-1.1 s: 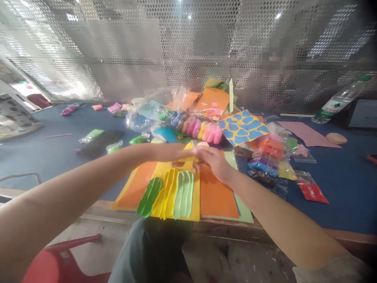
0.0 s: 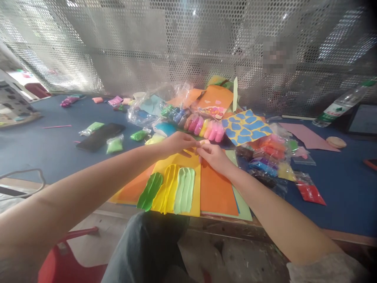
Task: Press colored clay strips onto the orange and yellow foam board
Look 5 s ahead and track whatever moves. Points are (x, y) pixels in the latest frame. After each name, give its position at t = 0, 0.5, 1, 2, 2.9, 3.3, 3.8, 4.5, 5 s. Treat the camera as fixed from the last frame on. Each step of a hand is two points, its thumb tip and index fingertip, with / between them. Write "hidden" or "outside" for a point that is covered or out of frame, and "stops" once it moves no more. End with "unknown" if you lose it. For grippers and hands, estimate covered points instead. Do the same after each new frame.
small bag of yellow clay: (190, 152) (190, 153) (191, 154) (190, 154) (189, 154) (190, 155) (192, 153) (200, 154) (208, 150)
left hand: (203, 145)/(199, 150) (203, 145)/(199, 149) (202, 146)/(198, 151) (200, 147)/(198, 151) (199, 149)/(198, 152) (199, 154)/(199, 156) (199, 153)/(196, 156) (201, 145)/(195, 151) (207, 143)/(201, 152)
right hand: (196, 150)/(199, 159) (196, 150)/(202, 160) (198, 148)/(198, 158) (196, 150)/(196, 158) (196, 152)/(196, 159) (197, 156)/(198, 162) (196, 158)/(204, 163) (203, 149)/(211, 161) (207, 143)/(212, 156)

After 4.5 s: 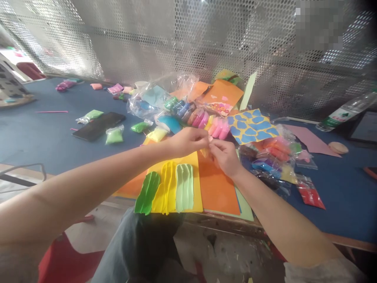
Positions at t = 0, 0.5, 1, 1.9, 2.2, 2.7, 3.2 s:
small bag of yellow clay: (206, 151) (214, 147) (210, 155) (198, 145) (201, 147) (203, 157) (168, 133)
left hand: (207, 142)/(200, 148) (214, 141)/(206, 149) (219, 140)/(210, 155) (196, 147)/(200, 134) (197, 148)/(201, 135) (193, 155)/(207, 140) (174, 137)/(171, 125)
right hand: (208, 146)/(215, 159) (214, 140)/(218, 154) (217, 144)/(222, 157) (203, 146)/(202, 142) (202, 147)/(193, 139) (192, 164)/(192, 156) (238, 126)/(229, 138)

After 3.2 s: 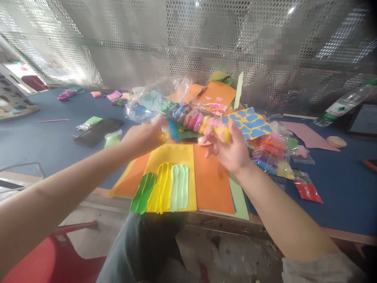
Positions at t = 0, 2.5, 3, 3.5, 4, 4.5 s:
yellow sheet with clay strips: (168, 178) (168, 178) (168, 178) (168, 178) (172, 173) (174, 169)
small bag of yellow clay: (163, 134) (133, 137) stops
lump of yellow clay: (223, 134) hidden hidden hidden (198, 172) (192, 167)
right hand: (226, 124)/(220, 136) outside outside (48, 276)/(34, 257) (194, 175)/(197, 169) (190, 172)/(192, 169)

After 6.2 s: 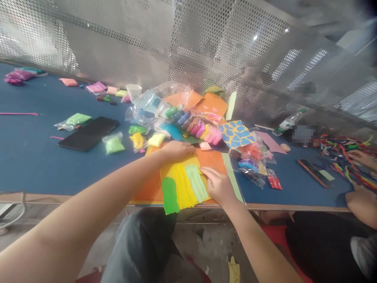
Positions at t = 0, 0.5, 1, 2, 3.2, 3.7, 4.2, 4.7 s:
lump of yellow clay: (201, 171) (201, 173) (203, 174) (205, 180) (208, 184) (210, 185) (207, 181) (206, 180)
right hand: (211, 178)/(198, 170) (212, 180)/(199, 169) (213, 187)/(200, 173) (216, 194)/(204, 186) (223, 208)/(208, 201) (231, 215)/(218, 209) (204, 192)/(199, 178) (205, 198)/(201, 184)

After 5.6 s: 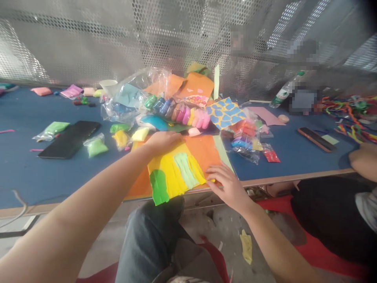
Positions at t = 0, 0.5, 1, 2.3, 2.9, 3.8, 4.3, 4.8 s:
yellow sheet with clay strips: (174, 169) (175, 168) (173, 167) (163, 176) (159, 174) stops
lump of yellow clay: (197, 170) (197, 170) (197, 170) (182, 190) (176, 187) stops
thin scrap of yellow clay: (212, 181) (237, 164) hidden (197, 173) (197, 173) (197, 173) (198, 174) (200, 176)
left hand: (182, 140)/(183, 140) (177, 140)/(180, 142) (154, 208)/(156, 201) (170, 198)/(182, 199) (172, 202)/(176, 205) (169, 203)/(174, 187) (169, 202)/(173, 187) (171, 198)/(180, 188)
right hand: (209, 181)/(207, 182) (233, 164)/(230, 165) (206, 191)/(205, 183) (184, 222)/(182, 225) (201, 174)/(202, 175) (202, 164)/(200, 167) (207, 168)/(196, 165) (206, 170)/(203, 171)

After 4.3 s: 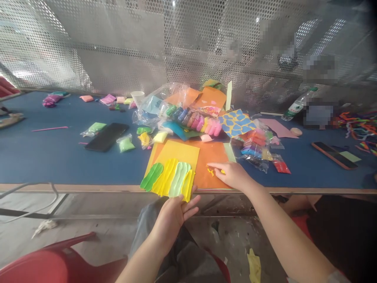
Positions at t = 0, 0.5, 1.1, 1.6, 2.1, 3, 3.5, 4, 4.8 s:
yellow sheet with clay strips: (173, 170) (175, 170) (176, 169) (180, 166) (180, 171) stops
lump of yellow clay: (188, 185) (190, 184) (190, 185) (198, 177) stops
thin scrap of yellow clay: (210, 171) (212, 174) (207, 160) hidden hidden hidden hidden hidden hidden
left hand: (184, 194)/(186, 183) (185, 191)/(192, 185) (172, 206)/(178, 196) (178, 190)/(184, 185) (176, 151)/(178, 151) (181, 141)/(186, 141) (185, 145)/(189, 145) stops
right hand: (217, 170)/(207, 167) (216, 172)/(213, 173) (211, 160)/(209, 161) (206, 150)/(205, 151) (202, 152)/(197, 156) (198, 165)/(197, 170) (200, 151)/(197, 153) (209, 163)/(211, 166) (220, 161)/(216, 162)

